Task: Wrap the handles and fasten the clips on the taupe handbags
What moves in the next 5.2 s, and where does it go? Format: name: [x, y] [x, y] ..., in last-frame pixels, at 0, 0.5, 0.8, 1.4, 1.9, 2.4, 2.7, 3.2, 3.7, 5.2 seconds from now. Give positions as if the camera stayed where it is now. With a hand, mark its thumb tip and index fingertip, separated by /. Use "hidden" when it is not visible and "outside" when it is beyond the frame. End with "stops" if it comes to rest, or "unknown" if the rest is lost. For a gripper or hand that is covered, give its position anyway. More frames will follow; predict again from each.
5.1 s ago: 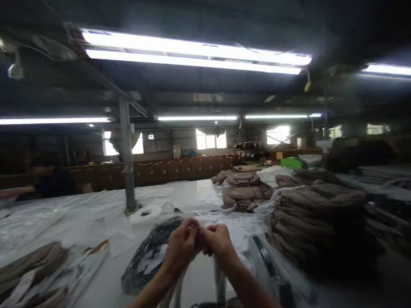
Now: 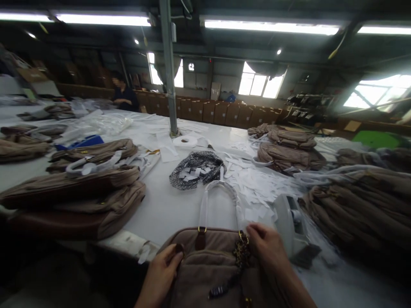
taupe handbag with white-wrapped handles: [215, 265] [216, 264] [214, 265] [217, 265] [218, 262] [222, 261] stops
small white paper strip: [247, 228] [201, 235] [197, 234] [191, 238] [189, 239] [182, 250] [179, 251] [177, 252] [176, 251] [185, 246]
left hand: [184, 251]/[184, 248] [188, 249]/[189, 248] [188, 250]/[189, 252] [188, 251]/[192, 248] [185, 255]/[178, 247] [179, 257]/[176, 247] [180, 258]/[182, 260] [180, 260]/[177, 260] [181, 259]/[180, 266] [185, 257]/[184, 256]
right hand: [248, 227]/[246, 229] [203, 231]/[203, 235] [196, 228]/[200, 235] [188, 236]/[188, 238] [193, 239]/[191, 249] [190, 255]/[179, 247] [189, 250]/[182, 232] [182, 254]/[178, 259] [183, 254]/[178, 249] [189, 252]/[184, 254]

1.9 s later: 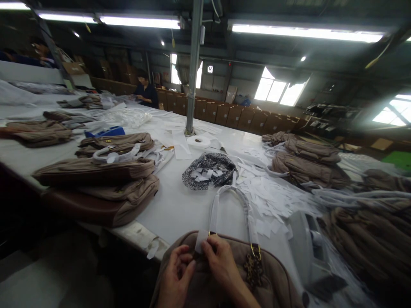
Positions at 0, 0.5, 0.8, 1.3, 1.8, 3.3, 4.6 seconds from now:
small white paper strip: [200, 243] [192, 252] [190, 253] [187, 254] [186, 252] [195, 250] [198, 254]
left hand: [195, 259]/[187, 248] [189, 260]/[185, 248] [190, 261]/[191, 263] [190, 263]/[186, 262] [190, 263]/[188, 269] [195, 260]/[193, 259] unknown
right hand: [204, 243]/[201, 253] [200, 260]/[190, 249] [200, 255]/[194, 234] [193, 258]/[188, 261] [195, 258]/[190, 252] [199, 256]/[194, 258] [197, 249]/[200, 258]

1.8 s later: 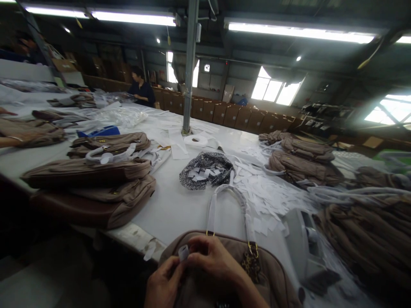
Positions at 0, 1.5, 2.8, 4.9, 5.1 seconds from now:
taupe handbag with white-wrapped handles: [231, 272] [230, 273] hidden hidden [228, 283]
small white paper strip: [184, 253] [193, 250] [195, 255] hidden [197, 254]
left hand: [187, 263]/[186, 270] [192, 261]/[190, 260] unknown
right hand: [192, 259]/[187, 252] [197, 257]/[191, 258] [195, 250]/[197, 258] [296, 290]/[288, 294] [224, 276]/[218, 280]

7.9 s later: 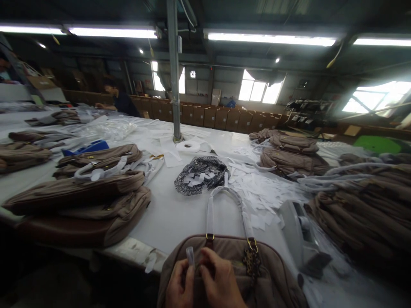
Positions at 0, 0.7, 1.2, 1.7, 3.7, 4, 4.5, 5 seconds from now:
taupe handbag with white-wrapped handles: [230, 275] [228, 272] [228, 272] [229, 273] [251, 289] [270, 283] [278, 298] [272, 304]
small white paper strip: [190, 256] [199, 270] [204, 253] [201, 265] hidden hidden hidden hidden
left hand: [193, 267]/[194, 264] [192, 269]/[190, 259] [194, 279]/[201, 268] [174, 253]/[176, 245] [228, 260]/[230, 262] [291, 297]/[298, 306] outside outside
right hand: [205, 269]/[198, 254] [199, 268]/[195, 273] [200, 256]/[200, 258] [198, 264]/[201, 265] unknown

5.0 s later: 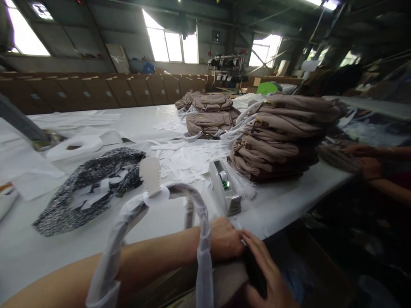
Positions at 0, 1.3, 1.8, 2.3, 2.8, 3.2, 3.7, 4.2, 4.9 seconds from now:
taupe handbag with white-wrapped handles: [193, 287] hidden hidden [156, 295] [151, 306] [151, 289] [140, 293] [138, 297] outside
small white paper strip: hidden hidden hidden [200, 186] outside [83, 292] outside outside outside

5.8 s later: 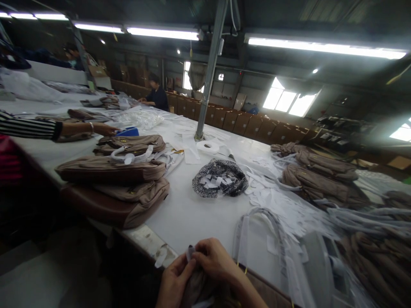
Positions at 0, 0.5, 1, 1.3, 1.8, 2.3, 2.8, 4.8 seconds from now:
taupe handbag with white-wrapped handles: [234, 291] [235, 291] [234, 292] [235, 292] [236, 292] [235, 292] [236, 294] outside
small white paper strip: [190, 254] [194, 252] [198, 252] [198, 253] [199, 255] [200, 254] [201, 257] [199, 251]
left hand: [197, 259]/[197, 252] [196, 259]/[196, 258] [198, 260]/[197, 260] [199, 263]/[199, 259] [199, 267]/[198, 263] [201, 266]/[201, 262] [203, 264]/[203, 269] [201, 266]/[198, 262]
right hand: [197, 256]/[193, 262] [201, 256]/[199, 264] [203, 256]/[201, 261] [204, 257]/[200, 261] [205, 256]/[202, 262] [201, 254]/[201, 261] [200, 248]/[201, 261] outside

